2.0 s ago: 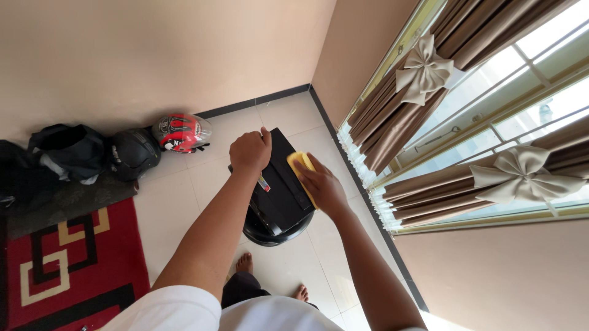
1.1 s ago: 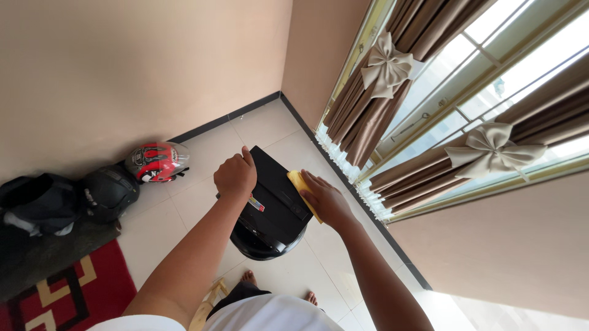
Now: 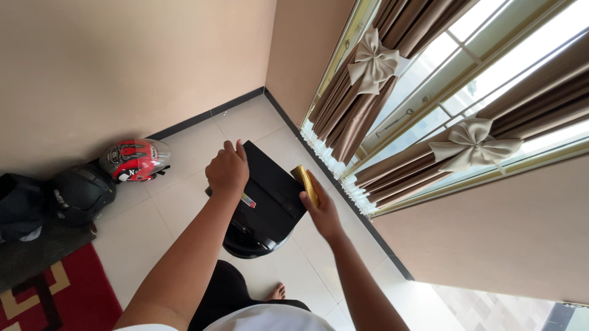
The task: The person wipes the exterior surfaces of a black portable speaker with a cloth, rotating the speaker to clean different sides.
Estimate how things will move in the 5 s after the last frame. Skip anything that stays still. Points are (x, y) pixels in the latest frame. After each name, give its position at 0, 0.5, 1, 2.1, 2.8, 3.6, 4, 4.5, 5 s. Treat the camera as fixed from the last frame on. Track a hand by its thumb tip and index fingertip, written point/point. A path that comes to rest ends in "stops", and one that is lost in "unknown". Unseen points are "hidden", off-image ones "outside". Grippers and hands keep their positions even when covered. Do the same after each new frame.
black portable speaker: (260, 199) (259, 203) (249, 238) (243, 214) (259, 199) (246, 220) stops
yellow cloth: (307, 186) (309, 189) (309, 214) (311, 218) (285, 214) (264, 222) (272, 224) (278, 224) (298, 218)
left hand: (239, 144)/(230, 155) (267, 158)/(257, 140) (274, 253)/(282, 227) (275, 208)/(278, 187) (291, 180)/(289, 156) (258, 185)/(267, 179) (255, 186)/(267, 180) (255, 187)/(265, 182) (257, 192)/(265, 182)
right hand: (301, 193)/(309, 172) (301, 195)/(312, 178) (304, 224)/(314, 207) (305, 232)/(326, 209) (269, 219)/(284, 204) (258, 222)/(269, 212) (263, 223)/(273, 213) (275, 226)/(282, 215) (296, 218)/(305, 208)

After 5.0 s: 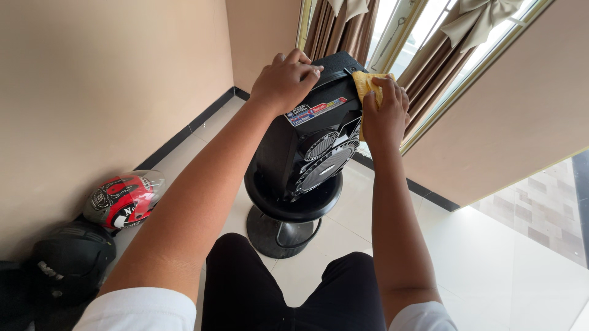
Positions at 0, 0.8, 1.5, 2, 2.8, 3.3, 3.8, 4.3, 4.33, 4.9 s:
yellow cloth: (372, 97) (349, 110) (338, 115) (365, 100) (369, 102) (340, 116) (374, 93) (365, 95) (367, 93) (357, 126)
left hand: (319, 73)/(318, 73) (321, 85)/(318, 71) (322, 85)/(319, 71) (323, 89)/(320, 71) stops
right hand: (372, 94)/(376, 82) (342, 113)/(344, 98) (335, 123)/(335, 103) (362, 100)/(362, 85) (366, 102)/(366, 87) (333, 125)/(332, 106) (389, 83)/(376, 71) (360, 82)/(368, 68) (364, 80)/(370, 68) (354, 136)/(373, 115)

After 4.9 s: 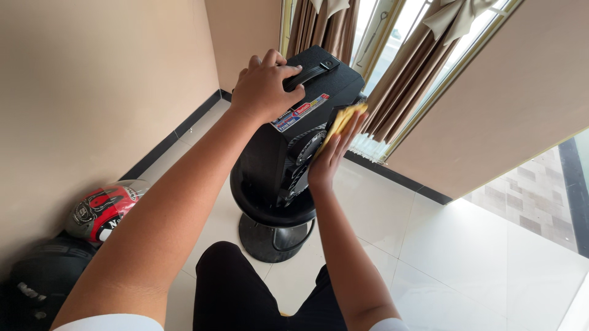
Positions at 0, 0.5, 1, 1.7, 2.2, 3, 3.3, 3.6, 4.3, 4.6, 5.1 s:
yellow cloth: (342, 125) (349, 113) (345, 106) (357, 84) (348, 96) (335, 107) (349, 80) (356, 80) (354, 78) (355, 77) (333, 107)
left hand: (301, 90)/(297, 71) (300, 91)/(296, 71) (303, 63)/(290, 47) (309, 70)/(292, 48) (311, 69)/(301, 44) (309, 68)/(301, 48) stops
right hand: (340, 136)/(358, 113) (358, 105)/(378, 89) (332, 101)/(351, 81) (346, 75)/(363, 64) (338, 93)/(354, 72) (330, 109)/(337, 83) (354, 67)/(358, 65) (346, 74)/(361, 58) (349, 72)/(361, 57) (349, 72)/(361, 54) (325, 108)/(332, 82)

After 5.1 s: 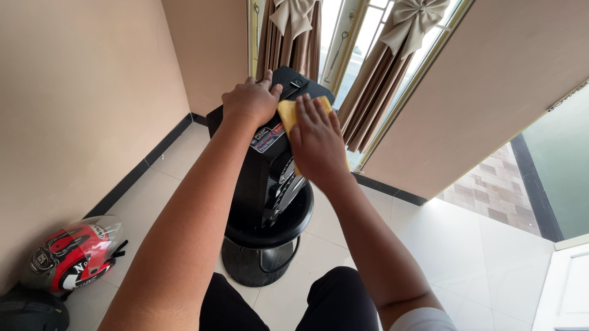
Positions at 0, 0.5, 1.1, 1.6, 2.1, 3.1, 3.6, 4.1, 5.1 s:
yellow cloth: (307, 123) (321, 87) (310, 117) (323, 98) (324, 106) (311, 121) (324, 97) (311, 125) (312, 122)
right hand: (300, 125)/(304, 100) (321, 81)/(329, 66) (303, 117)/(308, 94) (312, 92)/(319, 72) (311, 108)/(310, 101) (298, 125)/(302, 100) (315, 94)/(316, 74) (301, 133)/(300, 104) (307, 130)/(301, 103)

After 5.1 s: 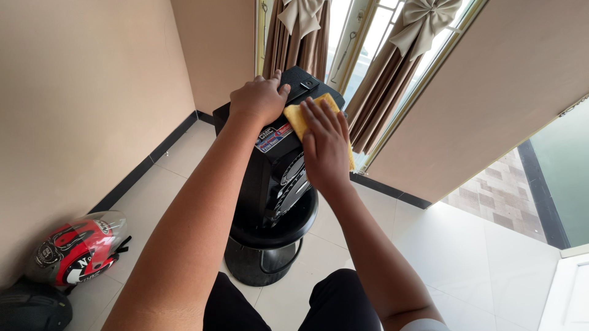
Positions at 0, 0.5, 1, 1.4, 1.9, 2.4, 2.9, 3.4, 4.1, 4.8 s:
yellow cloth: (317, 123) (330, 98) (313, 129) (333, 104) (333, 105) (312, 128) (342, 110) (343, 137) (309, 133) (330, 106)
right hand: (312, 131)/(306, 104) (338, 90)/(334, 76) (301, 134)/(302, 107) (329, 98)/(327, 79) (332, 104)/(331, 84) (307, 131)/(311, 103) (352, 103)/(333, 100) (352, 117)/(335, 120) (309, 150)/(295, 130) (337, 102)/(326, 92)

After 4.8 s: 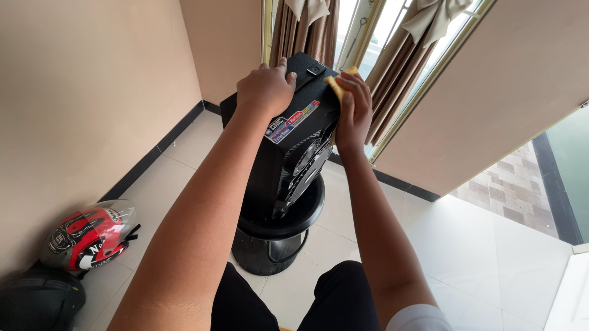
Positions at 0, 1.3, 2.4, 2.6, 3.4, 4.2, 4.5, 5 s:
yellow cloth: (341, 96) (334, 91) (334, 105) (342, 92) (350, 114) (325, 122) (296, 160) (340, 102)
left hand: (291, 74)/(280, 59) (306, 86)/(274, 60) stops
right hand: (349, 91)/(337, 81) (337, 96)/(324, 85) (329, 110)/(318, 97) (342, 94)/(331, 82) (361, 96)/(342, 96) (320, 134)/(304, 119) (275, 179)/(265, 156) (336, 100)/(327, 90)

